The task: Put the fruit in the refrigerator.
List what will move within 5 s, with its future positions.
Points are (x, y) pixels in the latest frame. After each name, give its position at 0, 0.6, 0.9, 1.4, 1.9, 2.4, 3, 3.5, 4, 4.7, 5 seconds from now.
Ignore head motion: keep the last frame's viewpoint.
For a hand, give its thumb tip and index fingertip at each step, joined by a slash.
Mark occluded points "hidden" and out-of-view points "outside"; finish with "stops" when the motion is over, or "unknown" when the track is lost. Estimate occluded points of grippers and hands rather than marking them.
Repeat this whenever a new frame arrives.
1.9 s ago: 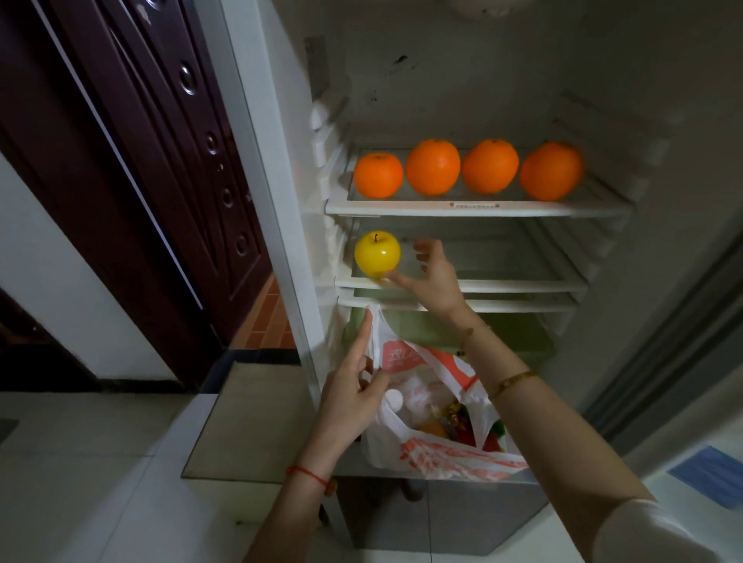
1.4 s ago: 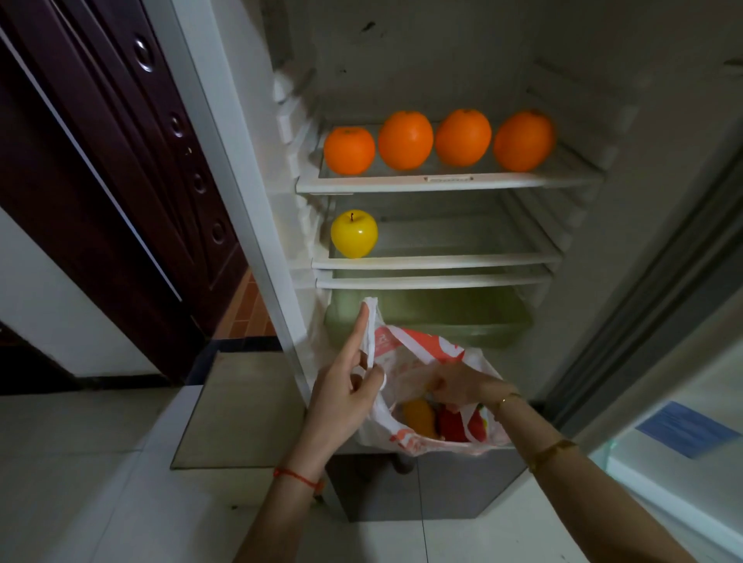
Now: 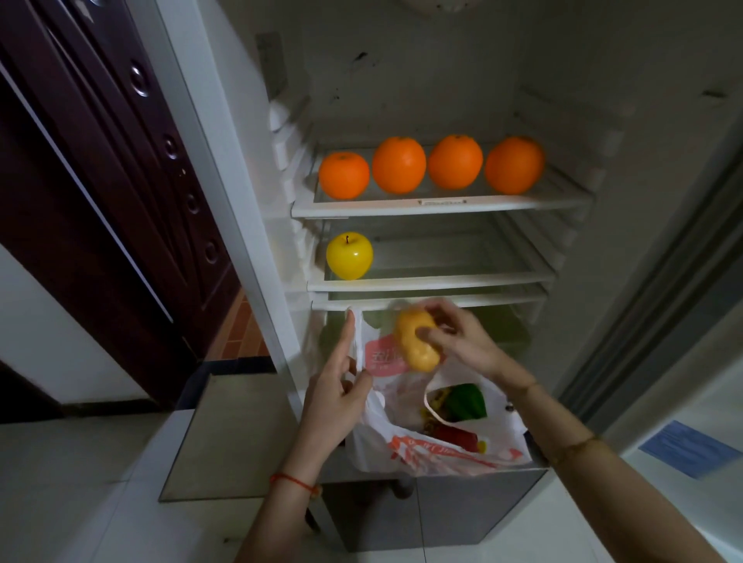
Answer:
white plastic bag with red print: (432, 416) (422, 398) (424, 397) (429, 413) (445, 422) (446, 419) (441, 404) (438, 402) (442, 414) stops
yellow-brown pear: (417, 339) (391, 254) stops
red bell pepper: (455, 436) (455, 436) (455, 436) (455, 436) (448, 446) (446, 439) (444, 249) (435, 247) stops
left hand: (367, 366)/(351, 305) (364, 361)/(345, 301) (364, 359)/(345, 302) (377, 374)/(362, 311) (389, 404)/(375, 338) (389, 401)/(379, 335) (384, 367)/(371, 303) (384, 366)/(369, 303) (390, 385)/(380, 320) stops
right hand: (416, 332)/(415, 311) (387, 234)/(405, 235) (403, 229)/(420, 233) (412, 375)/(411, 384) (438, 450)/(448, 424) (431, 459)/(439, 409) (430, 268)/(463, 237) (426, 268)/(461, 242) (432, 367)/(431, 379) (456, 407)/(462, 379) (457, 410)/(457, 387)

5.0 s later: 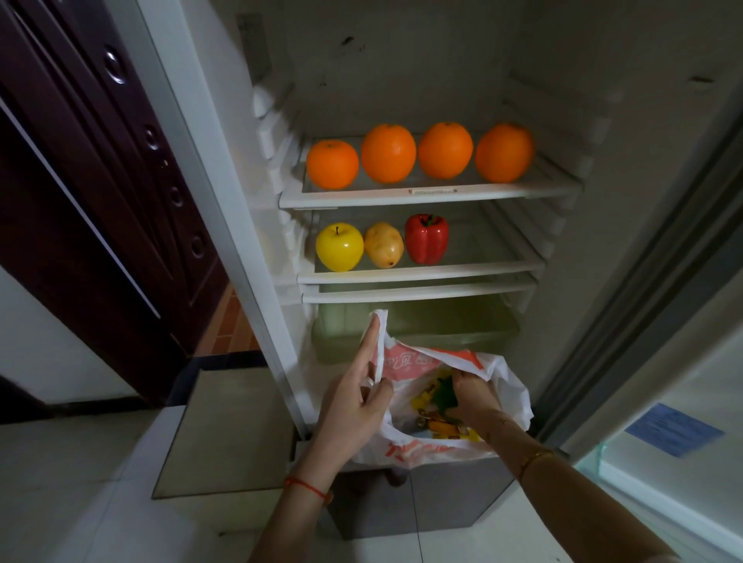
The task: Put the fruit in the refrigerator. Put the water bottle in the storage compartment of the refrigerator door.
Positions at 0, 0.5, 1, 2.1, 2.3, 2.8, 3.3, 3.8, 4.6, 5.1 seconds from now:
white plastic bag with red print: (439, 402) (435, 408) (441, 394) (439, 401) (443, 399) (433, 390) (446, 411) (471, 412) (473, 415) (467, 413)
green bell pepper: (446, 395) (433, 372) (489, 235) (473, 236) stops
clear water bottle with white cap: hidden hidden hidden hidden hidden (379, 408) (488, 360) (695, 452) (652, 464) (655, 460)
left hand: (388, 375)/(377, 312) (385, 362)/(372, 300) (378, 352)/(357, 294) (382, 378)/(369, 315) (385, 392)/(372, 329) (370, 390)/(354, 328) (430, 372)/(416, 300) (483, 365)/(473, 299) (466, 371)/(459, 303) (453, 370)/(441, 301)
right hand: (450, 399)/(450, 376) (423, 380)/(428, 354) (464, 247)/(502, 215) (430, 373)/(426, 376) (423, 424)/(431, 418) (368, 416)/(362, 386) (472, 375)/(497, 340) (684, 445)/outside (623, 456)/(686, 445) (568, 402)/(585, 397)

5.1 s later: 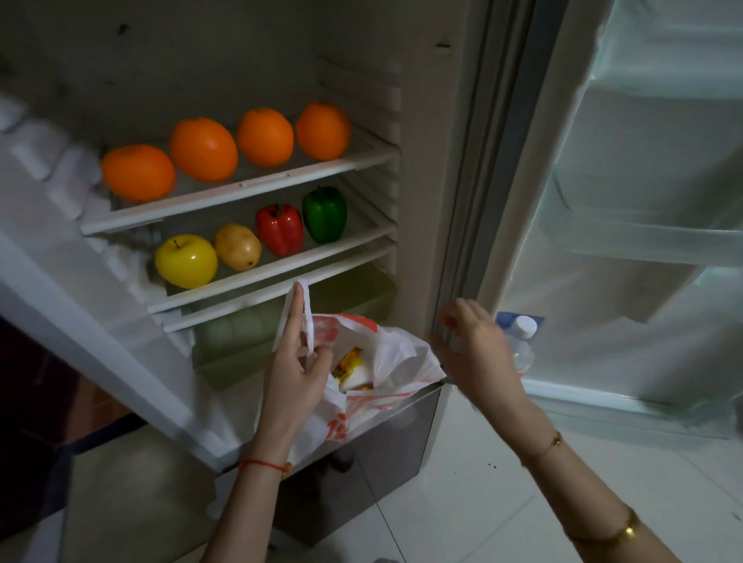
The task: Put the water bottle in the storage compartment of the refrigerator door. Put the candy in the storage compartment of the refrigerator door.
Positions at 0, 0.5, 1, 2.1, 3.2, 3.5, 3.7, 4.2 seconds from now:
white plastic bag with red print: (354, 377) (340, 373) (330, 360) (340, 362) (377, 368) stops
yellow wrapped candy: (348, 364) (348, 364) (327, 364) (321, 362) (593, 199) (625, 178) (605, 189) (595, 204)
left hand: (333, 343)/(301, 283) (306, 371)/(279, 312) (300, 367)/(271, 310) (297, 353)/(269, 292) (395, 318)/(362, 257) (388, 316)/(365, 251) (386, 316)/(366, 251) (380, 315)/(354, 252)
right hand: (433, 334)/(443, 326) (349, 359)/(336, 355) (333, 369)/(335, 347) (325, 384)/(325, 366) (557, 212)/(558, 201) (594, 179)/(605, 173) (582, 193)/(594, 197) (588, 162)/(603, 164)

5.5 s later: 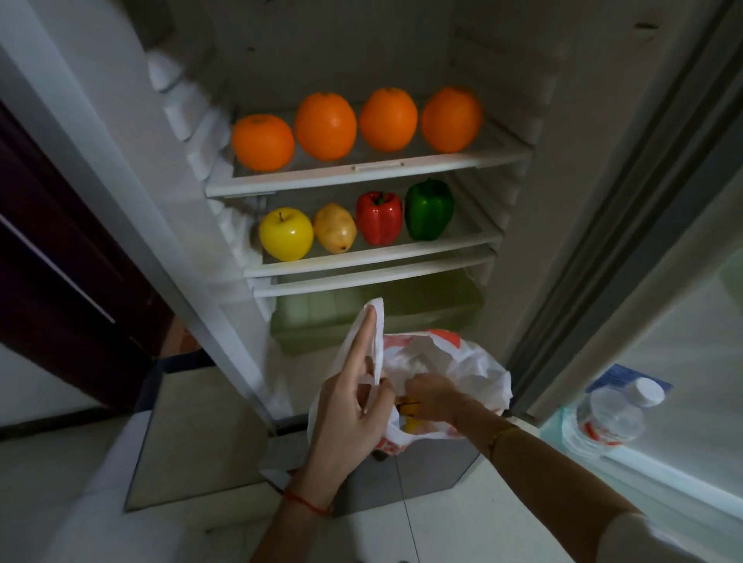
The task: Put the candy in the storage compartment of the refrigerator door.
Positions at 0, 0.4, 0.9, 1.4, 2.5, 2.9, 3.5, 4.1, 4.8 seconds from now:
white plastic bag with red print: (424, 383) (427, 390) (434, 383) (454, 401) (482, 416) (485, 416) (477, 412) (441, 390) (425, 392)
gold-brown wrapped candies: (409, 407) (407, 412) (414, 411) (506, 339) outside outside stops
left hand: (385, 381)/(371, 311) (385, 378)/(371, 310) (398, 360)/(385, 294) (474, 343)/(463, 271) (523, 337)/(524, 263) (516, 336)/(516, 263) (505, 338)/(490, 257) (424, 358)/(410, 285) (388, 403)/(378, 329)
right hand: (407, 407)/(413, 397) (401, 409)/(405, 414) (407, 402)/(404, 407) (493, 343)/(508, 353) outside outside outside (449, 389)/(448, 381) (418, 409)/(418, 405)

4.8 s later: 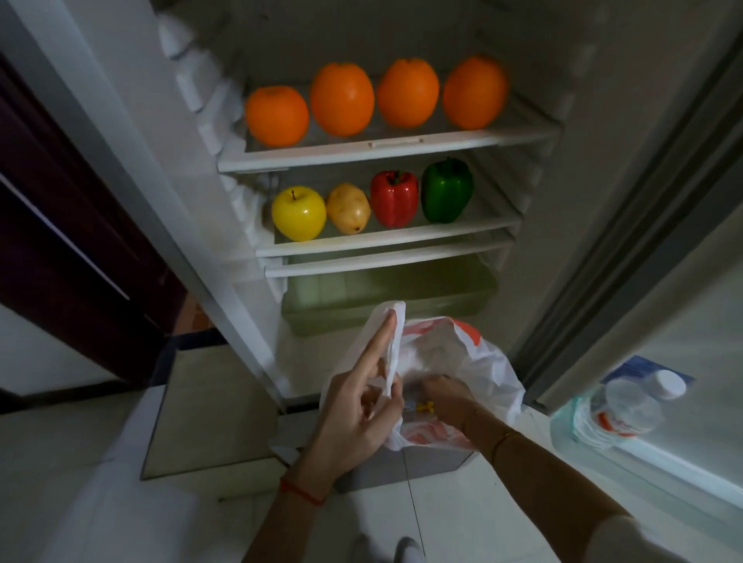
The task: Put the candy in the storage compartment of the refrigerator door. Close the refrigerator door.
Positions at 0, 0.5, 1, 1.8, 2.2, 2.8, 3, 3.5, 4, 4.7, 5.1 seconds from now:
white plastic bag with red print: (439, 377) (440, 375) (438, 373) (454, 388) (491, 416) (520, 433) (513, 428) (522, 416) (416, 387) (241, 476) (173, 504)
yellow and blue wrapped candies: (425, 407) (403, 400) (401, 415) (505, 367) outside outside outside outside stops
left hand: (400, 387)/(392, 312) (389, 378)/(376, 306) (381, 368)/(367, 299) (485, 345)/(486, 260) (570, 339)/(587, 239) (602, 362)/(610, 256) (575, 353)/(584, 250) (508, 320)/(511, 215) (382, 343)/(350, 246) (100, 448)/(73, 402) (51, 433)/(48, 464)
right hand: (427, 394)/(427, 390) (398, 405)/(403, 394) (389, 404)/(384, 390) (495, 364)/(506, 345) outside outside outside (581, 389)/(575, 368) (497, 389)/(470, 362) (269, 410)/(242, 416) (93, 412)/(98, 408)

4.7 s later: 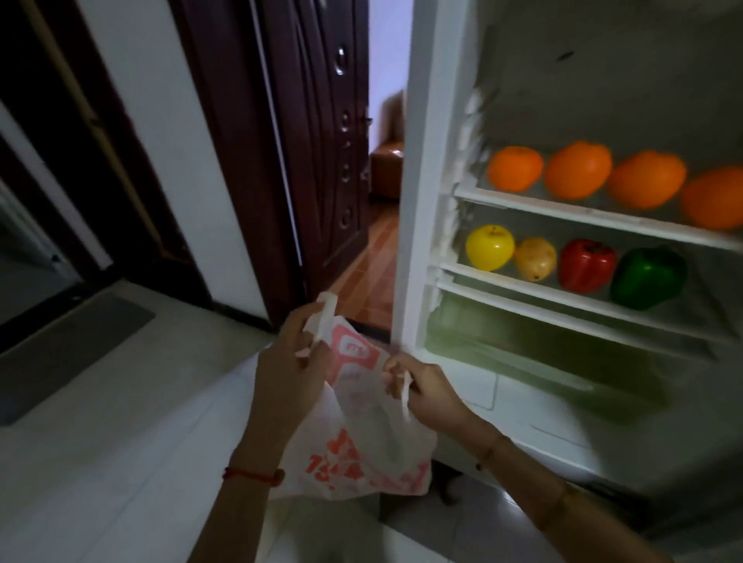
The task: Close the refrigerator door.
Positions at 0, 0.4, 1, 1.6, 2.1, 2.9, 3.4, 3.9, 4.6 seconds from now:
white plastic bag with red print: (360, 424) (315, 421) (312, 343) (348, 354) (367, 380) (359, 389) stops
left hand: (323, 338)/(326, 302) (284, 319)/(279, 335) (306, 299)/(299, 309) (326, 325)/(324, 330) (331, 354)/(336, 353) (286, 303)/(296, 285) (285, 370)/(302, 356) outside unknown
right hand: (405, 386)/(385, 378) (301, 321)/(303, 321) (302, 282)/(305, 277) (355, 313)/(354, 308) (365, 336)/(363, 335) (344, 320)/(357, 301) (334, 468)/(370, 447) outside unknown

